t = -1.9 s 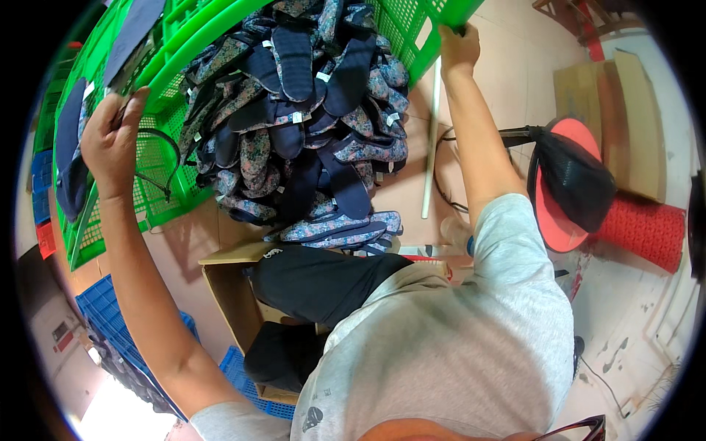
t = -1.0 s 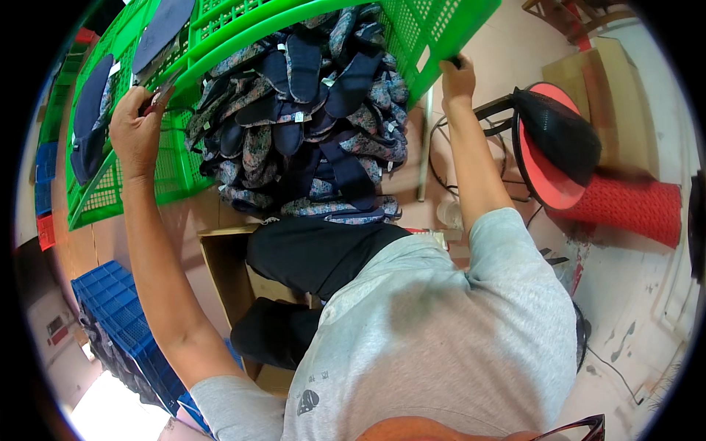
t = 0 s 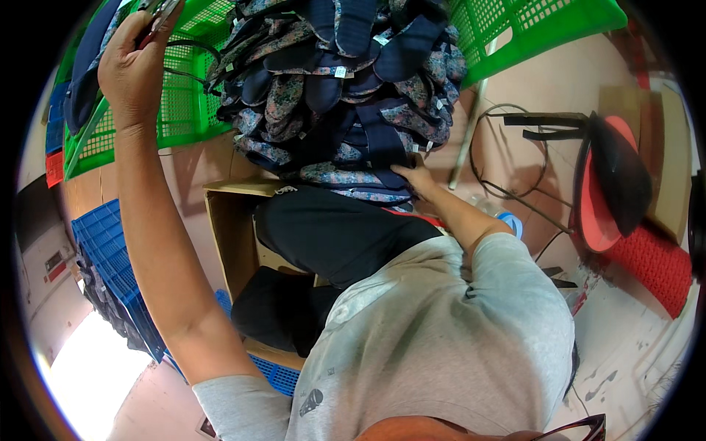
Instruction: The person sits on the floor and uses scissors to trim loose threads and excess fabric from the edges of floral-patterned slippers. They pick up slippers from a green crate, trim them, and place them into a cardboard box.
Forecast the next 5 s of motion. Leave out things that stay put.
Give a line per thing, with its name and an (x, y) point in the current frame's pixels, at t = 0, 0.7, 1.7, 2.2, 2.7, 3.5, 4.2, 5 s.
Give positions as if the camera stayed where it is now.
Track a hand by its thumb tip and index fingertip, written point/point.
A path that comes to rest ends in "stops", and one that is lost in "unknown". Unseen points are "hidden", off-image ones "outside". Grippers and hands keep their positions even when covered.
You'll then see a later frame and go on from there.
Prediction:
red-handled scissors: (158, 24) (173, 21) (166, 27) (169, 23) (167, 25) (173, 22) (165, 25) hidden
floral slipper with navy sole: (382, 149) (380, 151) (373, 149) (383, 157) (403, 174) (288, 98) stops
floral slipper with navy sole: hidden hidden hidden hidden (343, 112) (309, 12) stops
pair of floral slippers: hidden hidden hidden hidden hidden (401, 139) (402, 139) (422, 57)
right hand: (392, 169)/(407, 154) (394, 164)/(400, 155) (387, 153)/(395, 148) (409, 161)/(411, 157) (448, 184)/(443, 169) (399, 60)/(412, 42) (411, 156)/(413, 132) (412, 81)/(429, 62)

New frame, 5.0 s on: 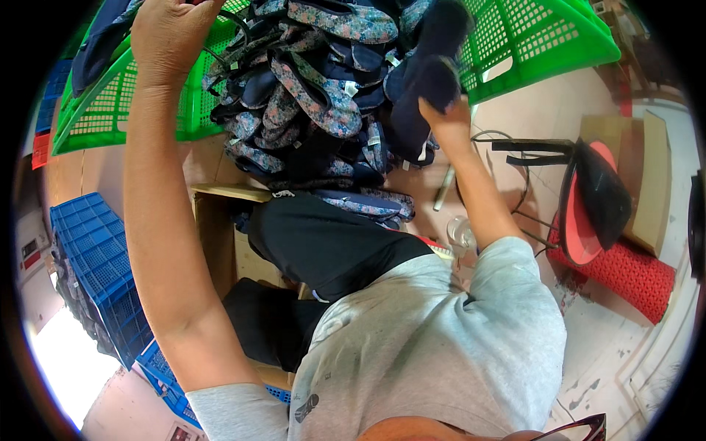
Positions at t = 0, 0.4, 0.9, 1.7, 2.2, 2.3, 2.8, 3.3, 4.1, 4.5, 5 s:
red-handled scissors: hidden hidden hidden (195, 2) (232, 10) (246, 7) (237, 11) (241, 8) (244, 11) (240, 6) (223, 6)
pair of floral slippers: (430, 77) (336, 57) (331, 78) stops
floral slipper with navy sole: hidden hidden (371, 151) (371, 151) (371, 151) (371, 151) (371, 151) (371, 151) (367, 160) (400, 170) (387, 66)
left hand: outside outside outside outside (228, 9)/(207, 16) (239, 6)/(216, 13) (238, 9)/(210, 20) (240, 9)/(213, 17) (243, 10)/(210, 24) (238, 8)/(212, 19) outside/(217, 9)
right hand: (416, 99)/(432, 83) (335, 79)/(334, 59) (383, 155)/(395, 138) (359, 171)/(375, 156) (368, 163)/(377, 159) (377, 163)/(377, 164) (370, 184)/(370, 183) (353, 188)/(368, 184) (364, 180)/(361, 185) (410, 200)/(407, 202) (419, 105)/(403, 102)

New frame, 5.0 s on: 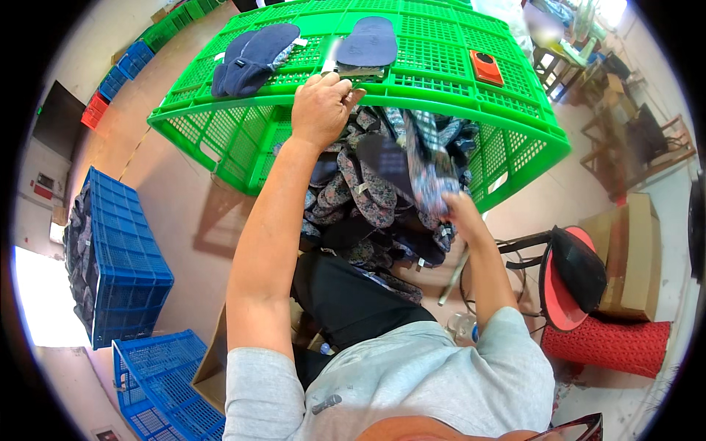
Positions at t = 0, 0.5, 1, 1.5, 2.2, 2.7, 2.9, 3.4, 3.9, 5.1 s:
red-handled scissors: (351, 95) (347, 104) (333, 104) (328, 104) (329, 108) (344, 111) (350, 108) (346, 107) (341, 117) (320, 105)
floral slipper with navy sole: (426, 165) (438, 155) (438, 155) (438, 155) (438, 155) (438, 155) (438, 155) hidden hidden hidden
floral slipper with navy sole: hidden hidden hidden (391, 283) (391, 284) (413, 277) (413, 275) (384, 140) (377, 142) (377, 142)
floral slipper with navy sole: hidden hidden hidden hidden hidden (455, 308) (471, 303) (421, 175) (433, 168) (433, 168)
left hand: (364, 92)/(346, 95) (366, 103)/(347, 107) (353, 106)/(333, 110) (348, 104)/(336, 108) (351, 105)/(340, 110) (357, 102)/(341, 112) (368, 102)/(351, 105) (358, 104)/(344, 104) (355, 103)/(345, 109) (345, 102)/(330, 113)
right hand: (443, 194)/(432, 193) (435, 240)/(435, 232) (414, 261)/(424, 240) (402, 259)/(404, 236) (400, 266)/(402, 257) (436, 295)/(435, 288) (455, 291)/(448, 281) (414, 153)/(423, 126) (415, 253)/(410, 245) (398, 295)/(394, 282)

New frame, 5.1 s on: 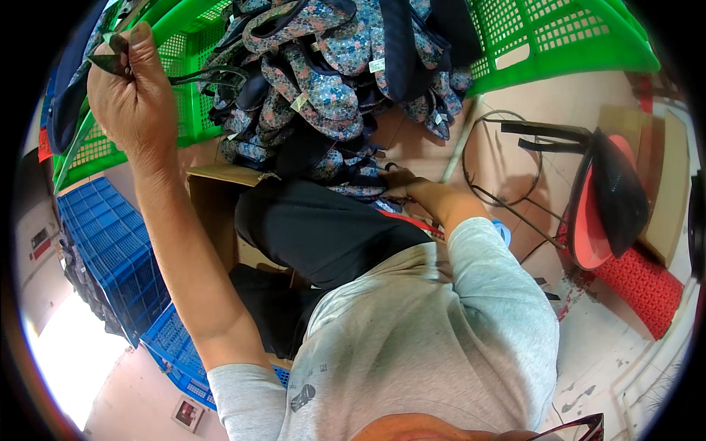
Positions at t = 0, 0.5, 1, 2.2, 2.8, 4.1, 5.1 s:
red-handled scissors: (115, 62) (129, 50) (131, 57) (114, 61) (110, 67) (221, 332) (272, 284)
floral slipper with navy sole: (362, 190) (379, 182) (293, 95) (293, 75) (293, 75) hidden hidden
floral slipper with navy sole: hidden hidden (369, 204) (361, 189) (353, 189) (291, 62) (268, 32)
left hand: (148, 24)/(148, 48) (156, 16)/(149, 45) (159, 21)/(152, 45) (146, 26)/(145, 44) (143, 32)/(143, 49) (216, 325)/(219, 311) (271, 277)/(276, 269)
right hand: (386, 195)/(381, 177) (420, 186)/(409, 170) (360, 105)/(364, 68) (365, 204)/(372, 185) (356, 203)/(363, 182) (380, 90)/(372, 76) (334, 45)/(332, 22)

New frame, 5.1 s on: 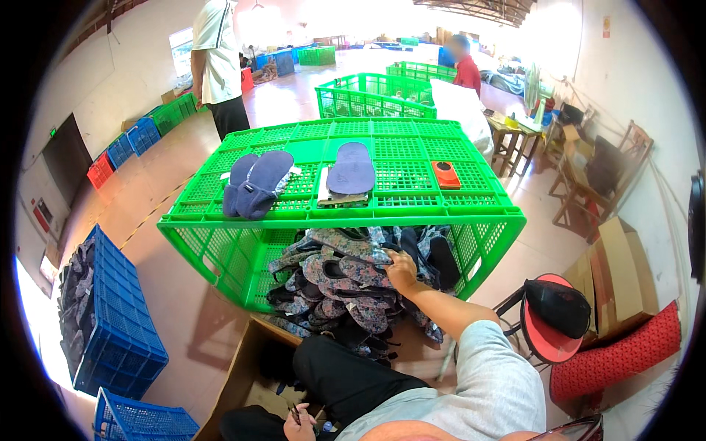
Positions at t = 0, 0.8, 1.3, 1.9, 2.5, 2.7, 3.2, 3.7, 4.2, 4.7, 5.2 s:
red-handled scissors: (296, 416) (279, 425) (285, 416) (285, 416) (305, 403) (296, 405) (304, 399) (301, 398) (295, 397) (296, 397) (300, 400)
floral slipper with navy sole: (351, 247) (385, 275) stops
blue floral slipper with navy trim: (370, 273) (268, 386) (269, 392) (251, 396) (266, 380) (271, 377) stops
left hand: (299, 407)/(302, 406) (251, 413)/(261, 399) (261, 407)/(267, 392) (256, 408)/(257, 393) (287, 400)/(288, 386) (294, 398)/(293, 386) (301, 396)/(299, 384) (304, 395)/(297, 383) (303, 394)/(291, 383) (304, 394)/(295, 382) (308, 397)/(298, 384)
right hand: (383, 264)/(384, 251) (307, 378)/(295, 372) (322, 389)/(299, 387) (311, 387)/(299, 381) (313, 406)/(300, 395) (316, 410)/(303, 399) (319, 410)/(309, 402) stops

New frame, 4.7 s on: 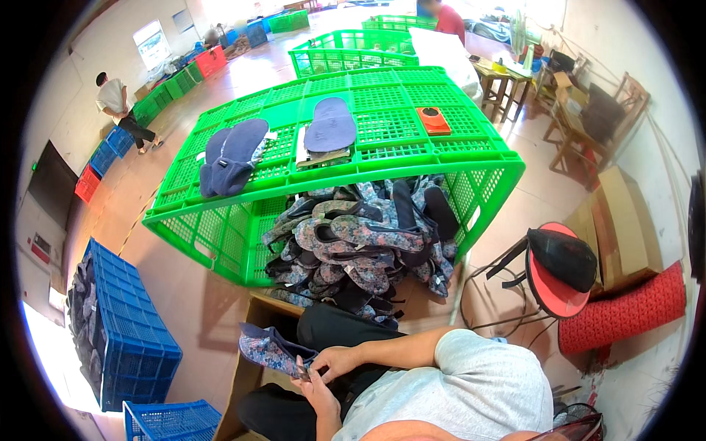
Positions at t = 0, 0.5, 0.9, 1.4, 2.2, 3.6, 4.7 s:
red-handled scissors: (303, 374) (308, 376) (316, 362) (321, 344) (329, 329) (291, 384) (288, 387)
blue floral slipper with navy trim: (276, 351) (276, 352) (278, 346) (276, 348) (269, 363) outside outside
left hand: (310, 370)/(300, 358) (316, 371)/(304, 359) (320, 365)/(307, 356) (318, 365)/(304, 356) (298, 376)/(289, 366) outside (291, 418)/(285, 418)
right hand: (323, 386)/(316, 379) (325, 384)/(319, 378) (327, 376)/(321, 372) (320, 361)/(321, 359) (327, 315)/(325, 325) (289, 394)/(297, 395) (280, 382)/(285, 380)

